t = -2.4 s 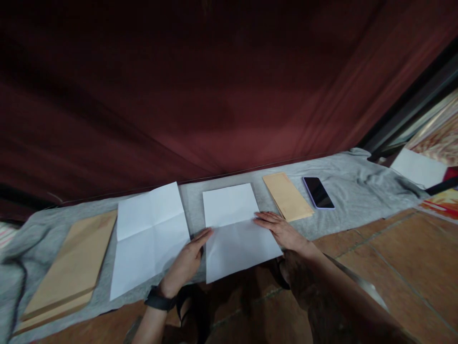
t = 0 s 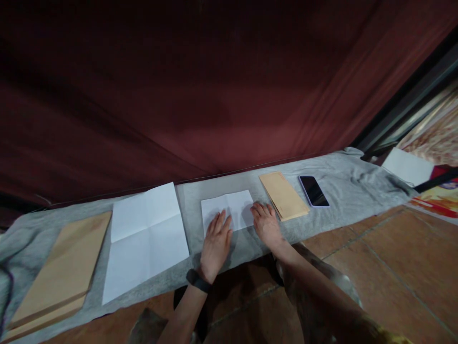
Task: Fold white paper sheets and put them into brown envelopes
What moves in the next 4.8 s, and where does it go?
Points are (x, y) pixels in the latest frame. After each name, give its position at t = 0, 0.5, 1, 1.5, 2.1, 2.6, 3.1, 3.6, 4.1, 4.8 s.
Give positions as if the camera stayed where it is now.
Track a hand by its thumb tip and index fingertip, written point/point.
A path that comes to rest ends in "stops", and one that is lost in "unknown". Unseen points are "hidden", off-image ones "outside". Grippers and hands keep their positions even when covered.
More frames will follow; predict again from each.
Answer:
white paper sheet: (228, 211) (229, 211) (229, 212) (229, 213) (230, 211) (230, 210) (231, 205) (238, 204) (226, 221) (226, 225)
left hand: (229, 232)/(231, 219) (237, 240)/(237, 225) (230, 243)/(219, 224) (226, 247)/(214, 226) (224, 238)/(229, 227) (221, 237)/(229, 229) (223, 231)/(228, 213) (206, 220)/(204, 212) (216, 231)/(208, 221) unknown
right hand: (257, 218)/(251, 211) (230, 230)/(227, 217) (240, 231)/(237, 216) (249, 228)/(248, 212) (252, 227)/(253, 209) (238, 234)/(232, 222) (241, 222)/(232, 213) (254, 204)/(252, 207) (246, 215)/(241, 210) (238, 235)/(232, 223)

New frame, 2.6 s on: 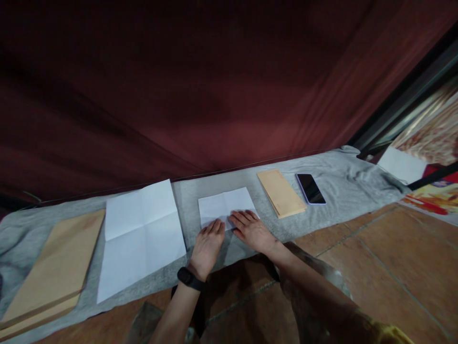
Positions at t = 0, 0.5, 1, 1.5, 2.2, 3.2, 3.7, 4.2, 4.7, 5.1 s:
white paper sheet: (227, 207) (228, 203) (235, 202) (223, 218) (223, 222) (224, 221) (224, 221) (223, 218) (221, 212) (221, 209)
left hand: (217, 234)/(226, 226) (219, 228)/(225, 210) (202, 218)/(200, 210) (212, 229)/(205, 219) unknown
right hand: (235, 232)/(229, 219) (238, 219)/(229, 210) (250, 201)/(249, 205) (243, 213)/(238, 207) (235, 232)/(229, 220) (254, 235)/(240, 221) (251, 233)/(238, 221) (248, 223)/(237, 217) (243, 216)/(242, 221) (244, 215)/(241, 215)

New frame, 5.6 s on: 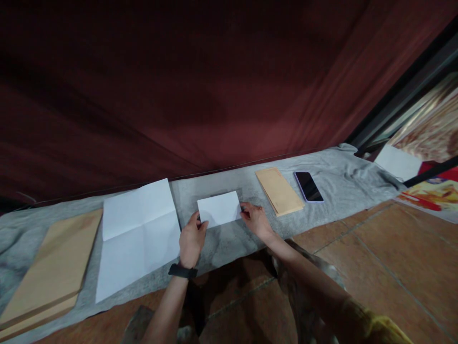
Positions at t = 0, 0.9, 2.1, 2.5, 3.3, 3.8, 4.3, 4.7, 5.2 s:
white paper sheet: (220, 209) (222, 220) (224, 222) (224, 222) (225, 224) (225, 223) (223, 217) (222, 210) (220, 209)
left hand: (206, 222)/(200, 213) (201, 238)/(210, 232) (196, 246)/(218, 230) (203, 249)/(223, 228) (202, 250)/(217, 231) (202, 243)/(212, 230) (204, 234)/(210, 229) (208, 226)/(208, 232) (208, 224)/(207, 229)
right hand: (242, 214)/(239, 207) (247, 224)/(237, 222) (249, 226)/(237, 222) (246, 239)/(233, 223) (249, 233)/(235, 222) (249, 226)/(238, 219) (247, 220)/(240, 218) (243, 216)/(241, 216) (242, 215)/(242, 216)

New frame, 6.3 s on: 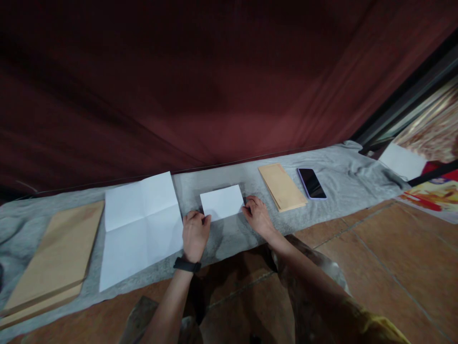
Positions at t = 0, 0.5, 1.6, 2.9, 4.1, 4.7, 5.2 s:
left hand: (209, 217)/(208, 223) (209, 217)/(208, 224) (209, 216)/(207, 224) (209, 215)/(206, 220) (233, 233)/(230, 214) (230, 235)/(226, 216) (228, 234)/(219, 216)
right hand: (244, 209)/(244, 210) (244, 209)/(244, 210) (244, 209)/(245, 209) (231, 222)/(228, 209) (235, 218)/(233, 205) (238, 218)/(238, 202) (240, 217)/(240, 201)

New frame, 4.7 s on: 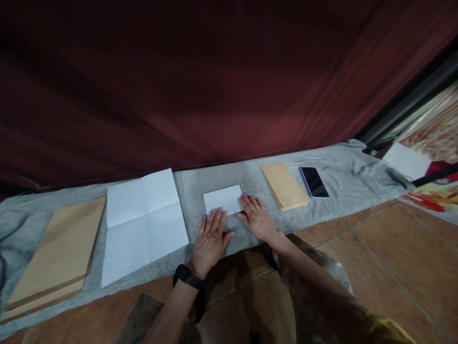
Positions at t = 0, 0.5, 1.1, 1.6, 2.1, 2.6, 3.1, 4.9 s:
white paper sheet: (223, 201) (223, 201) (223, 199) (224, 198) (216, 193) (232, 214) (238, 232) (227, 215)
left hand: (232, 233)/(227, 214) (230, 232)/(220, 214) (223, 220)/(229, 207) (224, 215)/(229, 207) (207, 201)/(205, 203) (220, 210)/(218, 210) (219, 216)/(220, 222) unknown
right hand: (239, 216)/(239, 200) (241, 215)/(242, 199) (241, 213)/(242, 199) (242, 211)/(241, 199) (250, 196)/(248, 186) (240, 207)/(239, 212) (239, 219)/(241, 221) (237, 217)/(236, 214)

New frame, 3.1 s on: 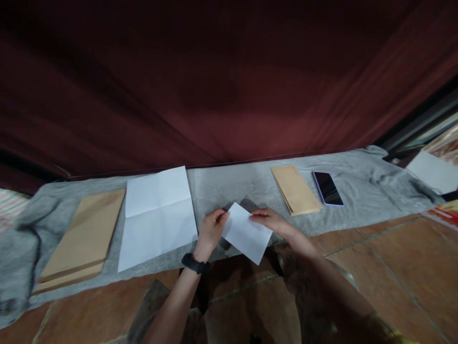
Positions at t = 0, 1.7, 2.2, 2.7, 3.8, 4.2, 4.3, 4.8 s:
white paper sheet: (246, 232) (236, 215) (235, 215) hidden (275, 198) (273, 202) (273, 202) (275, 209)
brown envelope: (87, 230) hidden (90, 224) (67, 201) (233, 186) (233, 183) (232, 183) (230, 192)
right hand: (248, 220)/(250, 222) (246, 217)/(245, 214) (246, 217)/(244, 215) unknown

